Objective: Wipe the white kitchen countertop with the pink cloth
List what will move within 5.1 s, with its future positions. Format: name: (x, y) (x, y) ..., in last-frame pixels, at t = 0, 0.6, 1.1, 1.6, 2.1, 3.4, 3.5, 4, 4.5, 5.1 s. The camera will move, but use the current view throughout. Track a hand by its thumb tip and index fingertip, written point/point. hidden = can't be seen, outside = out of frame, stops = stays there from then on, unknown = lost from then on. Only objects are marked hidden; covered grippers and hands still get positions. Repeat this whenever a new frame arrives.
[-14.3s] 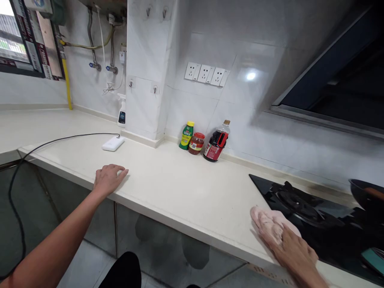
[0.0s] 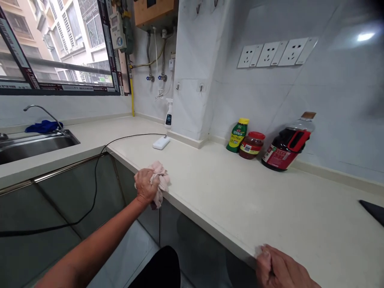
pink cloth: (157, 182) (210, 218) (183, 196) (184, 198) outside outside outside outside (314, 241) (207, 188)
left hand: (156, 177)/(157, 176) (225, 243)/(225, 219) (176, 168)/(179, 167) (175, 162)/(177, 165) (179, 166)/(177, 167) (181, 167)/(177, 168) (181, 168)/(177, 168) (180, 171)/(178, 170) (179, 173)/(178, 171) (178, 168)/(176, 168)

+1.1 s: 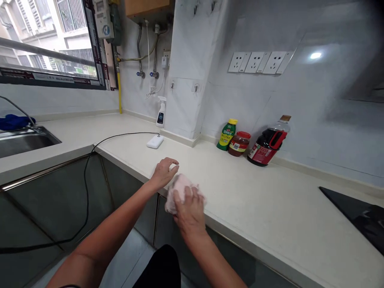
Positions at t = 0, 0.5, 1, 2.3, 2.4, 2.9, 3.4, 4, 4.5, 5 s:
pink cloth: (182, 194) (184, 197) (311, 274) (361, 286) outside outside (293, 224) (204, 185) (282, 227) (277, 194)
right hand: (178, 206)/(175, 192) (189, 207)/(182, 197) outside/(329, 279) outside outside outside/(369, 275) (280, 210)/(285, 205) (193, 187)/(193, 173) (285, 232)/(285, 218) (264, 180)/(273, 181)

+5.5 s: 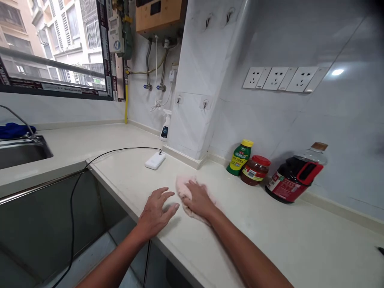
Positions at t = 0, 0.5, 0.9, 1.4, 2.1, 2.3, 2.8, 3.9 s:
pink cloth: (192, 194) (196, 241) (201, 244) (238, 250) (160, 204) (169, 189) (184, 191) (196, 257)
left hand: (176, 205)/(175, 196) (168, 196)/(171, 197) (181, 204)/(180, 194) (276, 285)/(263, 241) (170, 207)/(174, 192) (183, 194)/(180, 176) (200, 199)/(194, 185) (214, 279)/(211, 249)
right hand: (185, 199)/(186, 186) (200, 227)/(187, 214) (267, 238)/(259, 224) (287, 241)/(277, 234) (266, 250)/(259, 250) (263, 252)/(257, 253) (268, 249)/(262, 250) (288, 250)/(277, 247)

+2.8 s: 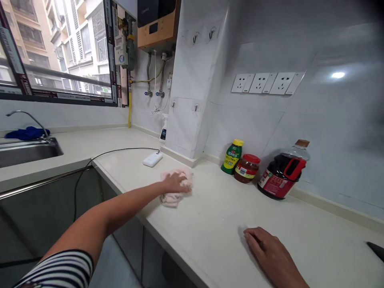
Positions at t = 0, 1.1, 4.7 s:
pink cloth: (176, 186) (180, 239) outside
left hand: (190, 192)/(187, 181) (194, 256)/(194, 232) outside/(267, 274)
right hand: (247, 235)/(243, 237) (261, 233)/(255, 233) outside

